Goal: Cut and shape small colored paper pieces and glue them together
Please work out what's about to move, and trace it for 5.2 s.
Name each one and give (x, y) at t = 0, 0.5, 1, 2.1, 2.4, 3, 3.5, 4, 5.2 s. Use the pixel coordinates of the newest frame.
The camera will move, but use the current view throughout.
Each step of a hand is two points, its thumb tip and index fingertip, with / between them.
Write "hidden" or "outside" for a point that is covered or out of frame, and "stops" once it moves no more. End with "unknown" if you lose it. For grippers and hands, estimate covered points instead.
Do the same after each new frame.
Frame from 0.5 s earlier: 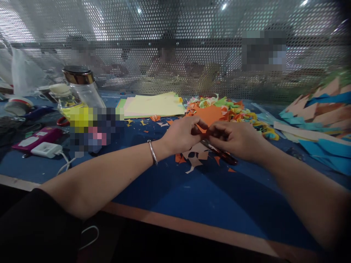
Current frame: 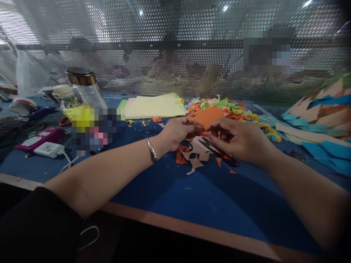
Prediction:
small orange paper piece: (203, 133) (202, 133) (201, 132) (206, 130) (205, 130) (208, 131) (207, 131) (208, 131) (212, 127)
left hand: (204, 128)/(199, 126) (204, 130)/(197, 125) (204, 129)/(198, 126) (208, 128)/(208, 132) (207, 129)/(209, 135) (215, 135)/(211, 135) (218, 138)/(209, 135) (217, 138)/(205, 140) (205, 161)/(205, 158)
right hand: (209, 136)/(208, 134) (207, 134)/(209, 138) (205, 135)/(205, 136) (210, 130)/(210, 133) (209, 131)/(210, 134) (209, 130)/(211, 131) (208, 131)/(210, 133) (208, 129)/(212, 132) (211, 126)/(219, 128)

